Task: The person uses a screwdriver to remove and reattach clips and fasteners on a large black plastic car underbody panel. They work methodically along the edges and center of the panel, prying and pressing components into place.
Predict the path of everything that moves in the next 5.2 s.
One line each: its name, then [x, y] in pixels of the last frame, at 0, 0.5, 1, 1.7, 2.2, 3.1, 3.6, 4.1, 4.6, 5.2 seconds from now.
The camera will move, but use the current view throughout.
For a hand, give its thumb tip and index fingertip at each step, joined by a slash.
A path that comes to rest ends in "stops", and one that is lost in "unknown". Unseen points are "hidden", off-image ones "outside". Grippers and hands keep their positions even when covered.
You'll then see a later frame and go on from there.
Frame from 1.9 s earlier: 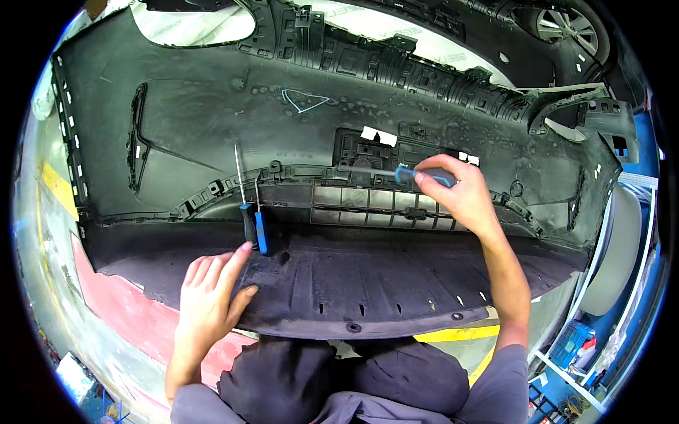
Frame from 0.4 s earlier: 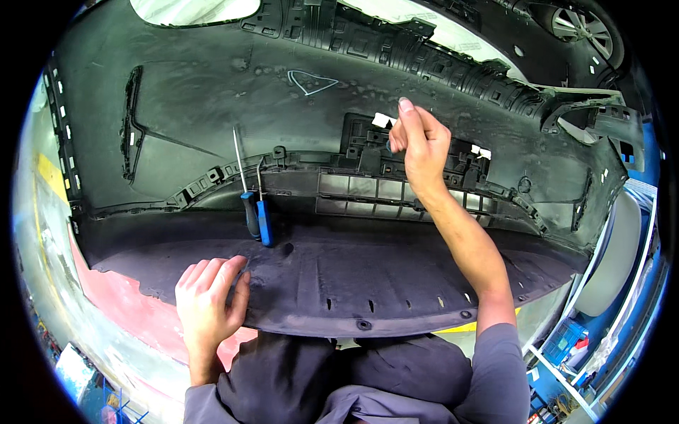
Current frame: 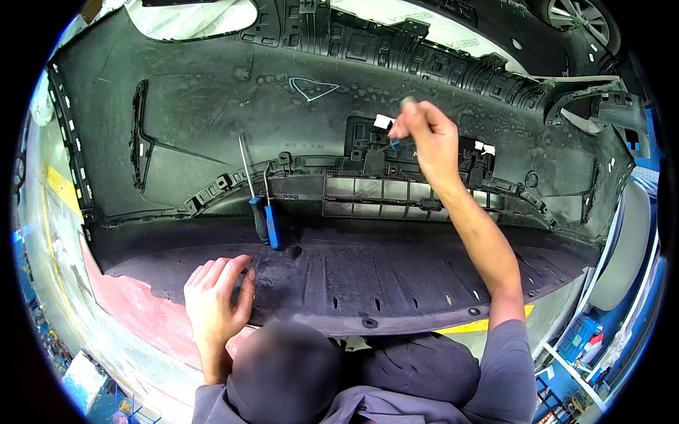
long screwdriver with blue and black handle: [395, 143] [394, 145] [406, 151] [410, 153] [413, 154] [400, 150] [405, 147] [406, 146] [415, 143] [406, 151]
right hand: [402, 106]/[399, 131] [392, 113]/[397, 155] [398, 119]/[402, 163] [398, 126]/[411, 164] [387, 140]/[406, 147] [398, 160]/[411, 134] [399, 147]/[415, 127] [402, 142]/[414, 128] [404, 146]/[427, 137] [401, 153]/[417, 136]

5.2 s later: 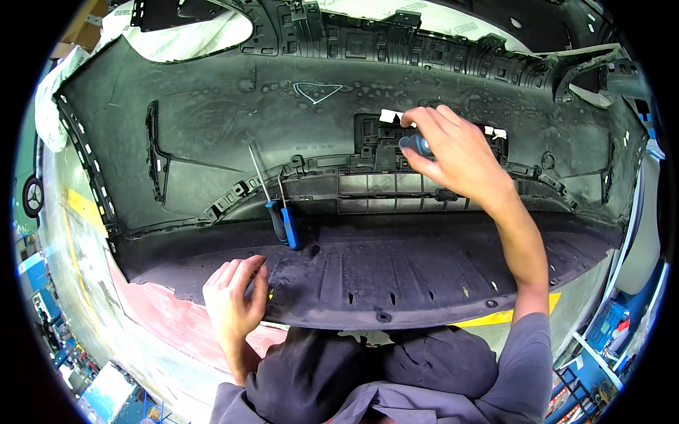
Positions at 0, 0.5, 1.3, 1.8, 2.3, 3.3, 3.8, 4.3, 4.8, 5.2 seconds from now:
long screwdriver with blue and black handle: [410, 143] [411, 141] [410, 138] [421, 136] [417, 144] [405, 155] [408, 156] [413, 156] [420, 163] [564, 138]
left hand: [260, 268]/[260, 261] [260, 268]/[260, 261] [262, 268]/[260, 262] [263, 271]/[262, 265] [357, 180]/[353, 169] [391, 152]/[387, 142] [392, 153]/[390, 139] [389, 152]/[386, 142] [393, 154]/[388, 144] [408, 134]/[408, 124]
right hand: [404, 146]/[419, 127] [406, 144]/[424, 123] [409, 141]/[422, 125] [412, 139]/[425, 123] [411, 146]/[420, 120] [416, 164]/[413, 138] [417, 173]/[417, 133] [415, 166]/[419, 134] [431, 180]/[422, 146] [614, 131]/[616, 110]

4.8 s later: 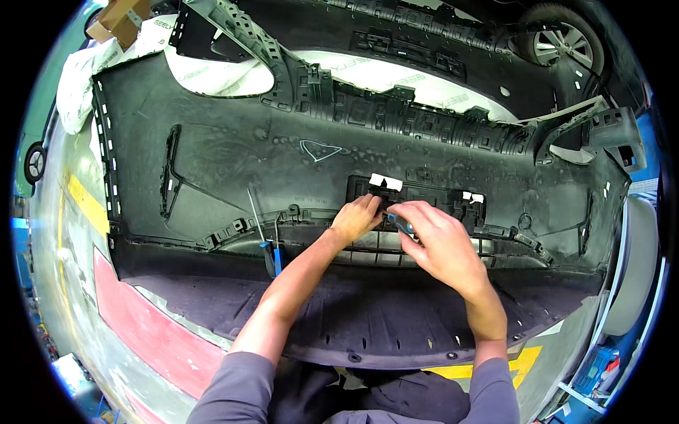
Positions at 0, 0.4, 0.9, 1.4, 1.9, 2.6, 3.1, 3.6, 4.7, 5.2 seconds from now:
long screwdriver with blue and black handle: [395, 219] [516, 194] [518, 202] [495, 191] [496, 224] [510, 222] [505, 221] [504, 221] [498, 210] [500, 210]
left hand: [377, 214]/[374, 204] [391, 197]/[392, 188] [380, 188]/[384, 172] [380, 200]/[383, 179] [370, 199]/[379, 179] [376, 192]/[378, 176] [373, 199]/[378, 177] [371, 205]/[381, 179] stops
right hand: [403, 235]/[398, 206] [563, 180]/[570, 162] [560, 174]/[543, 171] [534, 153]/[523, 175] [522, 203]/[520, 218] [537, 209]/[531, 220] [531, 208]/[527, 218] [530, 210]/[526, 218] [524, 192]/[513, 194] [521, 189]/[511, 205]

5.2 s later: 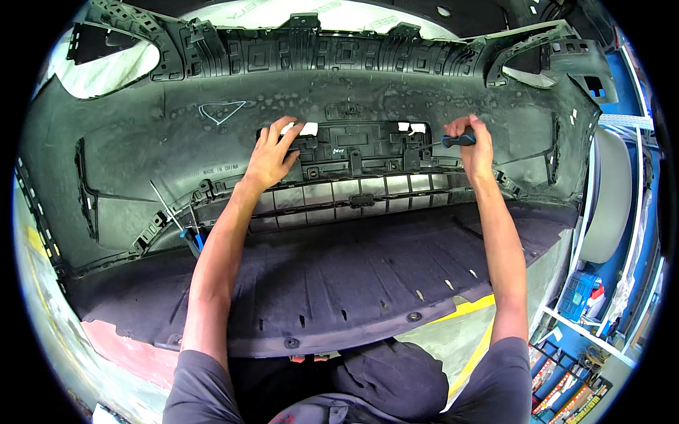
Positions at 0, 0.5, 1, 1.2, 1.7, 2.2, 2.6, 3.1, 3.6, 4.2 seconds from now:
long screwdriver with blue and black handle: [448, 141] [454, 150] [455, 128] [451, 148] [447, 152] [442, 118] [442, 125] [440, 134] [439, 142] [438, 133]
left hand: [294, 154]/[302, 125] [296, 154]/[303, 126] [303, 149]/[305, 127] [319, 138]/[307, 126] [307, 136]/[307, 137] [288, 133]/[289, 120] [265, 145]/[267, 110] [379, 154]/[369, 143] [387, 156]/[381, 139] [393, 156]/[387, 133]
right hand: [473, 114]/[462, 134] [455, 153]/[463, 156] [446, 132]/[462, 129] [456, 135]/[471, 141] [448, 140]/[462, 146] [426, 115]/[442, 109] [429, 142]/[424, 114] [435, 149]/[438, 127] [435, 149]/[436, 129] [430, 135]/[438, 127]

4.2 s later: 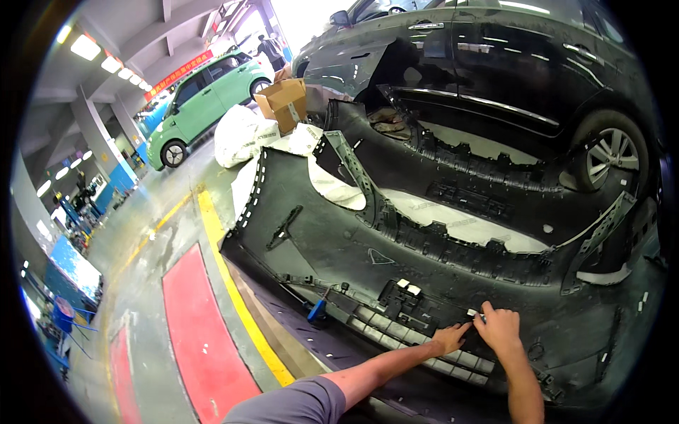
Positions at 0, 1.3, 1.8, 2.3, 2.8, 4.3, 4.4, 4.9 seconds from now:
right hand: [478, 317]/[487, 314] [480, 319]/[492, 309] [484, 320]/[497, 312] [476, 327]/[490, 317] [485, 332]/[495, 325] [471, 335]/[477, 322] [469, 333]/[474, 322] [469, 328]/[472, 320]

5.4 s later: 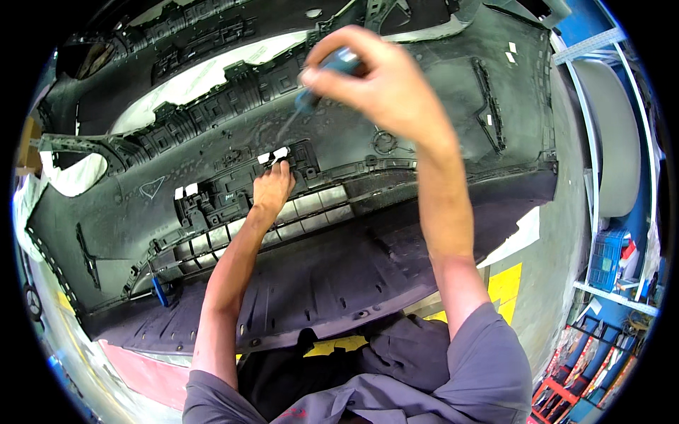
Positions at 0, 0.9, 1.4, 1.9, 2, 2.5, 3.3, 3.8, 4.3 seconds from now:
long screwdriver with blue and black handle: [308, 100] [392, 59] [494, 152] [505, 171] [504, 170] [503, 171] [494, 181] [507, 185] [508, 180]
left hand: [290, 175]/[282, 172] [242, 154]/[244, 146] [296, 158]/[292, 143] stops
right hand: [307, 81]/[317, 67] outside [536, 127]/[529, 147] [539, 147]/[531, 170] [538, 145]/[530, 169] [534, 145]/[528, 165] [529, 165]/[515, 168] [533, 169]/[527, 188] [519, 191]/[521, 177]

